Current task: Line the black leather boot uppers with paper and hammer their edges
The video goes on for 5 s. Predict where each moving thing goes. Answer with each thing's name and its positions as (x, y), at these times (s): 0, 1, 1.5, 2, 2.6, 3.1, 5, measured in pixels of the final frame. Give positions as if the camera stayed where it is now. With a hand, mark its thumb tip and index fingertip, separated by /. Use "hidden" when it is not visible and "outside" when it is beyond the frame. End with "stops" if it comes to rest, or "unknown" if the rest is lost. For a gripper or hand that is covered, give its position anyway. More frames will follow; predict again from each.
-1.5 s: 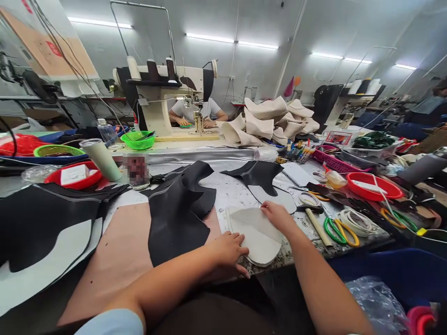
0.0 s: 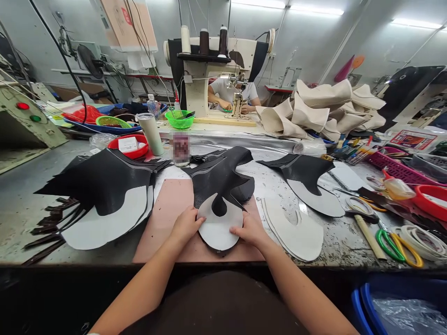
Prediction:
black leather boot upper: (220, 181) (220, 181) (220, 181) (220, 181) (220, 181) (220, 181) (307, 164)
white U-shaped paper liner: (220, 228) (210, 216) (216, 233) (219, 231) (208, 222) (210, 224) (313, 196)
left hand: (203, 218)/(199, 220) (228, 242)/(230, 230) (216, 218)/(209, 195) (217, 220)/(214, 204) (237, 248)/(236, 223) (229, 235)/(231, 227) unknown

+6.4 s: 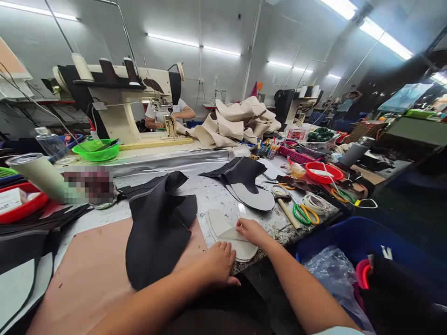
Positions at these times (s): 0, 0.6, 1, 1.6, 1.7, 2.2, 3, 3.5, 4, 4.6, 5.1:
white U-shaped paper liner: (236, 239) (160, 232) (134, 275) (123, 283) (128, 281) (122, 268) (131, 306) (130, 300) (119, 303) (119, 307) (86, 320)
left hand: (238, 286)/(236, 251) (167, 233)/(171, 226) (132, 257)/(136, 257) (135, 266)/(136, 262) (150, 282)/(155, 262) (161, 321)/(172, 265) (157, 289)/(159, 266) (153, 264)/(150, 239) (172, 293)/(172, 263) (175, 291)/(170, 260) (168, 294)/(174, 276)
right hand: (239, 226)/(238, 227) (180, 258)/(191, 252) (163, 262)/(164, 254) (165, 269)/(168, 258) (168, 262)/(171, 249) (183, 238)/(182, 235) (168, 264)/(167, 245) (180, 254)/(173, 253) (179, 257)/(173, 257) (181, 249)/(175, 244) (170, 276)/(169, 288)

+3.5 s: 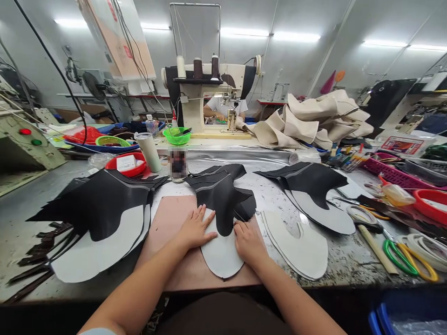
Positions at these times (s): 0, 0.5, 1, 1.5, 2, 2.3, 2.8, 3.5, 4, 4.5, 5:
black leather boot upper: (223, 197) (223, 197) (223, 197) (223, 197) (223, 197) (223, 197) (231, 177) (314, 181) stops
black leather boot upper: hidden hidden hidden hidden hidden hidden hidden (229, 190) (227, 186) (230, 191) (227, 212)
white U-shaped paper liner: (221, 253) (219, 252) (222, 254) (214, 253) (214, 253) (214, 253) (260, 230) (328, 216) stops
clear plastic film: hidden hidden hidden (230, 264) (192, 223) (166, 167) hidden hidden hidden hidden hidden
left hand: (218, 233)/(214, 212) (234, 263)/(233, 238) (237, 263)/(231, 236) (229, 262)/(233, 250) (190, 210)/(194, 211) (168, 176)/(168, 180) unknown
right hand: (240, 234)/(233, 230) (239, 236)/(234, 234) (241, 230)/(234, 223) (237, 248)/(235, 258) (219, 265)/(228, 232) (219, 254)/(226, 227) (244, 197)/(238, 186) (288, 202)/(284, 191) (253, 203)/(239, 207) (244, 172)/(232, 171) (240, 267)/(234, 247)

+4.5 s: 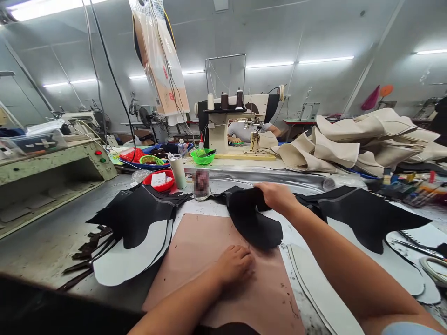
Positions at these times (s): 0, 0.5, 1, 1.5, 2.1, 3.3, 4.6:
black leather boot upper: (251, 214) (247, 237) stops
white U-shaped paper liner: (321, 293) (321, 293) (321, 293) (321, 293) (321, 293) (321, 293) (362, 317)
left hand: (251, 270)/(253, 261) (244, 300)/(247, 272) (247, 316)/(255, 287) outside/(322, 319) outside/(324, 332) outside outside/(338, 326)
right hand: (266, 196)/(254, 193) (260, 306)/(254, 279) (303, 287)/(301, 285) (344, 323)/(340, 314) (357, 332)/(348, 318) (352, 334)/(351, 332) (348, 299)/(345, 302)

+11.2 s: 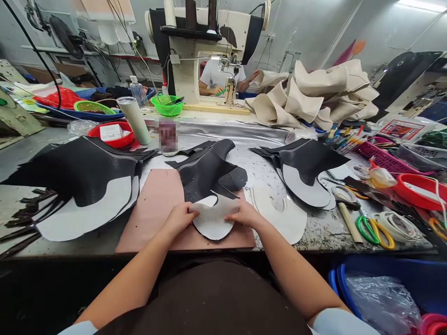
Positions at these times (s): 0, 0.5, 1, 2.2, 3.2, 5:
black leather boot upper: (208, 175) (208, 175) (208, 175) (208, 175) (208, 175) (303, 157)
white U-shaped paper liner: (213, 220) (211, 213) (203, 211) (212, 219) (206, 230) (320, 192)
left hand: (198, 212)/(196, 214) (228, 260)/(229, 224) (221, 232)/(224, 221) (214, 234)/(215, 211) (224, 237)/(224, 234) (235, 199)/(238, 183)
right hand: (225, 220)/(225, 208) (234, 198)/(233, 189) (224, 201)/(217, 195) (225, 197)/(221, 195) (228, 217)/(226, 213) (292, 187)/(295, 178)

